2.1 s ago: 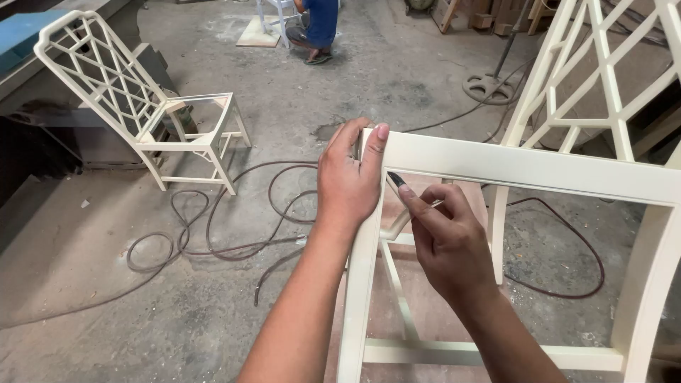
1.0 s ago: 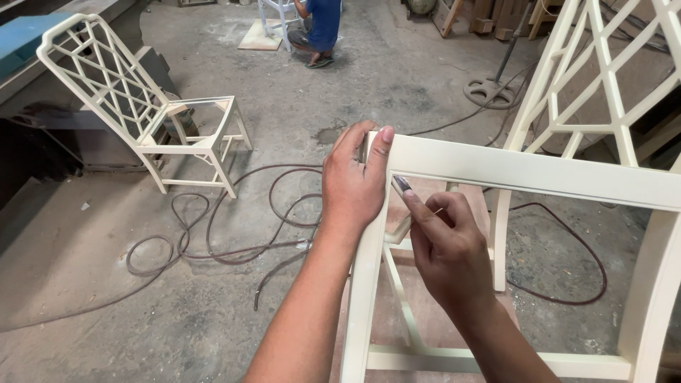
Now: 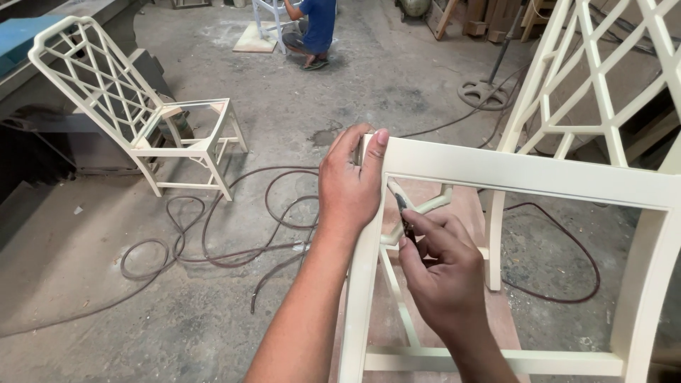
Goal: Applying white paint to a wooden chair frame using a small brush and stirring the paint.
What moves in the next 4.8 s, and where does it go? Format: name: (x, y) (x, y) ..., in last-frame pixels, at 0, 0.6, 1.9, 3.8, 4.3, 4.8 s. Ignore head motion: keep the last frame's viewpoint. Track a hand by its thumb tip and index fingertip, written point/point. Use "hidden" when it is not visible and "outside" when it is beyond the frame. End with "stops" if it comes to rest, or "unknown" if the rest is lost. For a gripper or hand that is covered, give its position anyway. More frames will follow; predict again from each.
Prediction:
cream lattice-back wooden chair frame: (527, 177) (538, 188) (536, 190) (541, 242) (565, 239) (571, 228)
small thin dark applicator tool: (406, 219) (402, 219) (400, 223) hidden (594, 359) (491, 232)
left hand: (382, 134)/(377, 139) (380, 147)/(378, 150) (381, 151)/(377, 150) (373, 209)/(378, 189) (375, 204)/(379, 193) (384, 194)/(381, 183)
right hand: (405, 240)/(403, 211) (400, 243)/(398, 214) (401, 247)/(393, 220) (617, 333)/(616, 320) (599, 377)/(592, 358) (515, 269)/(502, 236)

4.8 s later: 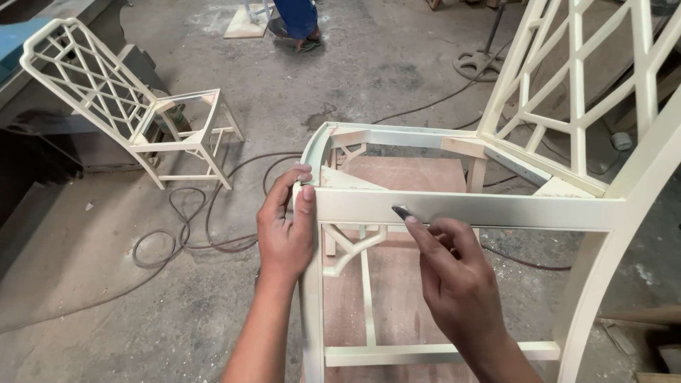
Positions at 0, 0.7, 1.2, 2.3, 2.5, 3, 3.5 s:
small thin dark applicator tool: (405, 216) (393, 202) (459, 251) (418, 213) (413, 217) (412, 214) (428, 231)
right hand: (428, 246)/(411, 219) (419, 233)/(397, 205) (472, 277)/(467, 254) (435, 247)/(423, 216) (434, 249)/(419, 220) (432, 246)/(416, 220) (449, 268)/(431, 236)

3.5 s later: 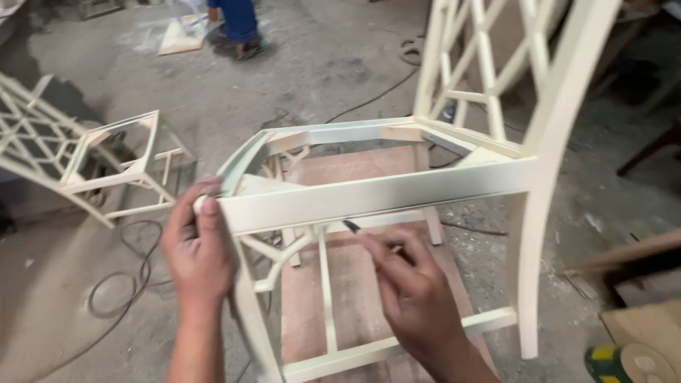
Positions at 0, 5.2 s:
cream lattice-back wooden chair frame: (388, 195) (411, 304)
small thin dark applicator tool: (356, 230) (544, 282)
left hand: (207, 201)/(215, 185) (216, 152)/(237, 145)
right hand: (383, 264)/(359, 235) (528, 278)/(536, 260)

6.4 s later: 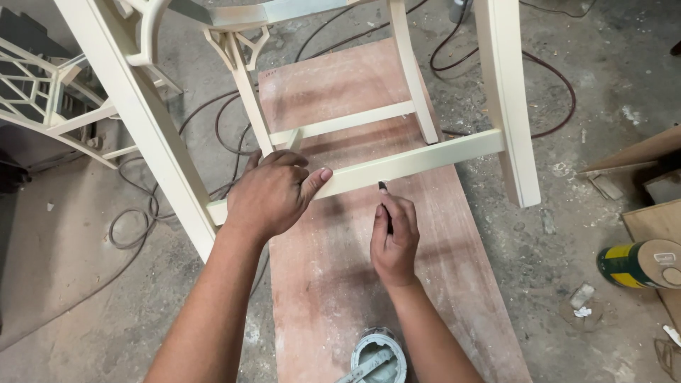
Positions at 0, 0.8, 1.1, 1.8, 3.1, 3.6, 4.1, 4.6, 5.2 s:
cream lattice-back wooden chair frame: (367, 173) (369, 181) (367, 184) (373, 172) (362, 169) (374, 165) (351, 158) (334, 160) (335, 163)
small thin dark applicator tool: (386, 204) (385, 219) (387, 217) (458, 193) (556, 177) (477, 182) (394, 187) (305, 192) (298, 201)
left hand: (328, 169)/(307, 192) (330, 179)/(310, 200) (330, 181)/(309, 205) (325, 176)/(305, 190) (83, 106)/(114, 111) (127, 108)/(144, 153) (129, 103)/(159, 141) (125, 104)/(158, 143) (125, 108)/(161, 144)
right hand: (383, 208)/(382, 192) (388, 236)/(381, 208) (388, 235)/(382, 207) (460, 207)/(461, 185) (533, 165)/(534, 168) (544, 162)/(545, 169) (355, 234)/(345, 234) (305, 196)/(300, 210) (298, 205)/(293, 217)

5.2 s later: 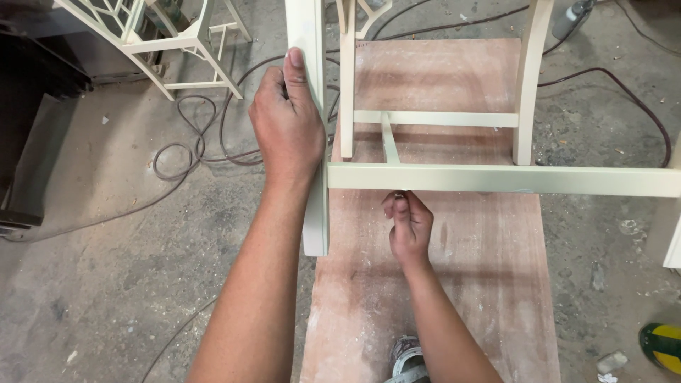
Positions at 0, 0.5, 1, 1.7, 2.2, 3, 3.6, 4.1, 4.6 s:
small thin dark applicator tool: (399, 197) (392, 240) (377, 240) (373, 237) (402, 203) (379, 202) (369, 225) (360, 241) (373, 235)
left hand: (291, 55)/(299, 102) (289, 64)/(296, 109) (288, 71)/(296, 112) stops
right hand: (402, 202)/(384, 211) (407, 224)/(380, 239) (389, 226)/(366, 239) (384, 222)/(361, 231) (402, 209)/(396, 202) (382, 212)/(376, 202) (368, 226)/(359, 229) (365, 227)/(352, 233) (381, 222)/(366, 226)

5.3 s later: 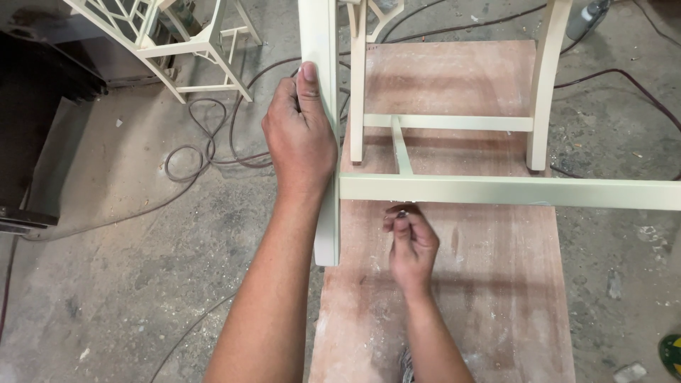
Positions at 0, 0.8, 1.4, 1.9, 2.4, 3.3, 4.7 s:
cream lattice-back wooden chair frame: (513, 190) (508, 190) (504, 191) (509, 196) (508, 199) (515, 194) (487, 191)
small thin dark applicator tool: (402, 215) hidden hidden (368, 245) (367, 247) (368, 237) (574, 210)
left hand: (306, 71)/(309, 113) (307, 70)/(315, 109) (307, 72)/(315, 111) (305, 81)/(313, 118) (307, 83)/(316, 120) (310, 75)/(318, 112) (301, 72)/(311, 97)
right hand: (398, 221)/(389, 221) (378, 208)/(376, 200) (368, 208)/(364, 198) (375, 229)/(362, 237) (371, 231)/(359, 238) (369, 248)/(369, 241) (566, 230)/(573, 203)

